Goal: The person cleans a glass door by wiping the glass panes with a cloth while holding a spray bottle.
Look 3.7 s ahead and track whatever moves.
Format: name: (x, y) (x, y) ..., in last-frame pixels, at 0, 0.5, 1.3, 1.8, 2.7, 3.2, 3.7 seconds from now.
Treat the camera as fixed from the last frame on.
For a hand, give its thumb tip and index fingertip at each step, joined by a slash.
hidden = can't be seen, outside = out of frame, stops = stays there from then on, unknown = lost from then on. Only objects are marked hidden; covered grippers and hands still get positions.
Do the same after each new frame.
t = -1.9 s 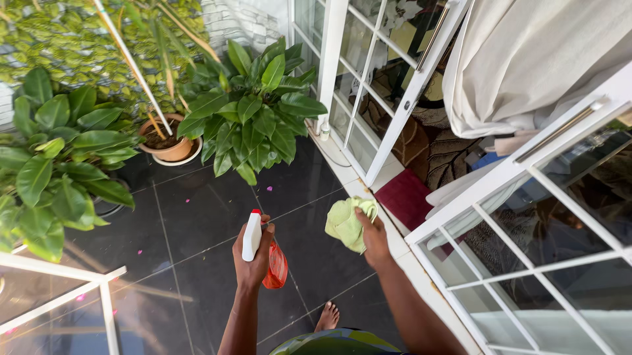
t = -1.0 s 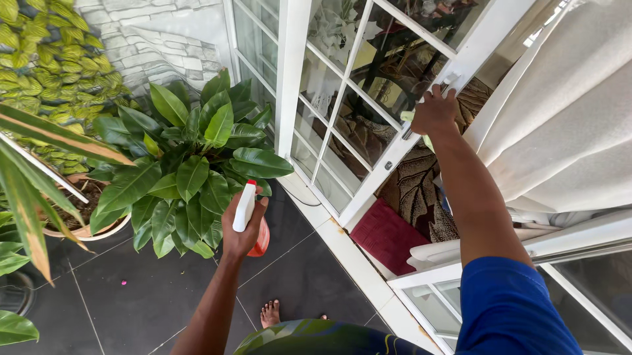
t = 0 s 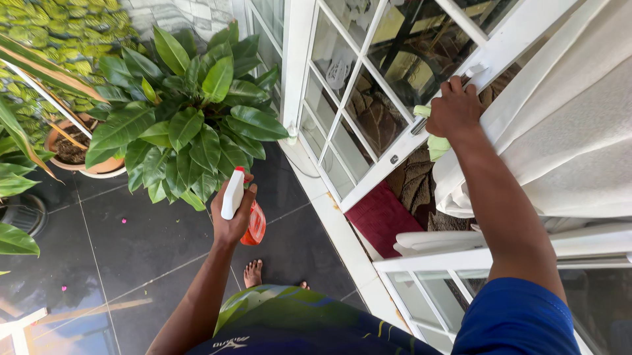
orange spray bottle with white trigger head: (250, 213) (244, 203) (243, 190) (242, 184) (256, 74) outside outside
light green cloth: (433, 136) (450, 150) (473, 210) (480, 233) (418, 191) (388, 44) (365, 26)
white-framed glass-paned door: (380, 79) (375, 87) (399, 107) (415, 114) (461, 7) stops
left hand: (254, 187)/(250, 178) (252, 179)/(248, 168) (253, 169)/(254, 160) (253, 164)/(254, 155) (274, 53)/(274, 40) outside outside
right hand: (438, 123)/(441, 116) (458, 148)/(463, 137) (490, 217)/(495, 209) (489, 244)/(500, 236) (431, 186)/(442, 185) (403, 41)/(401, 42) (384, 21)/(383, 26)

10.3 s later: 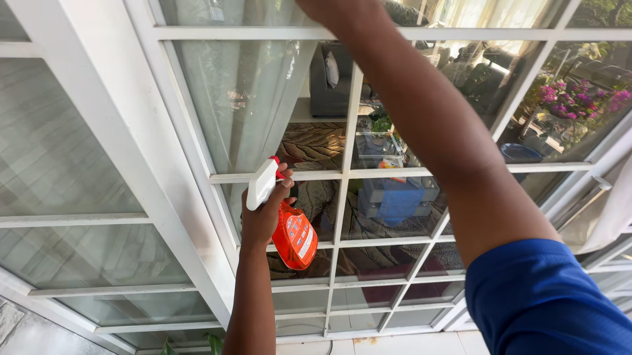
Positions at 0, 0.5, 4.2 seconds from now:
orange spray bottle with white trigger head: (287, 222) (349, 135) (330, 264)
left hand: (287, 181)/(281, 162) (372, 64)/(366, 54) (327, 226)/(327, 214)

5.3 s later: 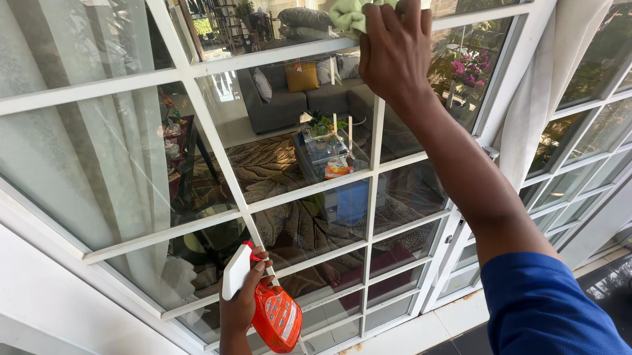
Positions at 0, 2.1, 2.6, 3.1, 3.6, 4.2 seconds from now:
orange spray bottle with white trigger head: (270, 305) (268, 304) (261, 309) (281, 265) (328, 205) (388, 48)
light green cloth: (355, 14) hidden hidden hidden (445, 85) (448, 193)
left hand: (258, 265)/(258, 251) (258, 264)/(258, 249) (253, 270)/(253, 256) (283, 230)/(281, 214) (338, 156)/(330, 137) outside

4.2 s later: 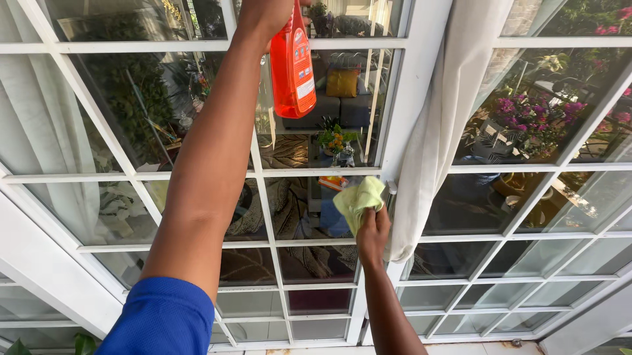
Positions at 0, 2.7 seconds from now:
orange spray bottle with white trigger head: (291, 51) (320, 255)
light green cloth: (358, 200) outside
left hand: outside (326, 223)/(324, 210)
right hand: (371, 208)/(367, 195) outside

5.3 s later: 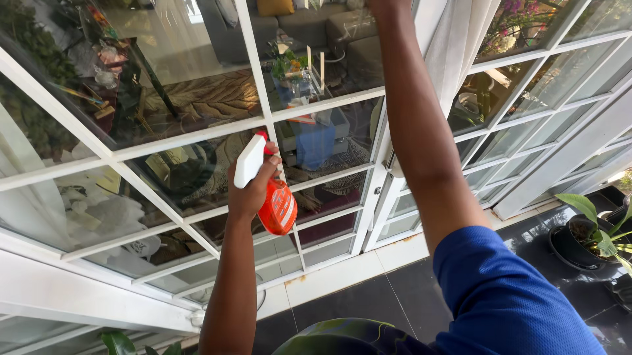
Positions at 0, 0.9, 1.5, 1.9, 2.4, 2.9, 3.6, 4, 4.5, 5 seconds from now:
orange spray bottle with white trigger head: (273, 192) (323, 124) (292, 186) (283, 207) (272, 205) (277, 208) (282, 204) (288, 204) (291, 214) (289, 219)
light green cloth: hidden (388, 182) (359, 75) (395, 71) (339, 49) (269, 22) (266, 51) (318, 59) (372, 69) (286, 99)
left hand: (273, 160)/(273, 148) (332, 76)/(327, 73) (292, 153)/(288, 141) (288, 182)/(288, 169) (278, 183)/(278, 170) (280, 182)/(281, 170) (285, 180)/(285, 167) (294, 179)/(292, 167) (294, 187)/(294, 175) (289, 192)/(291, 181)

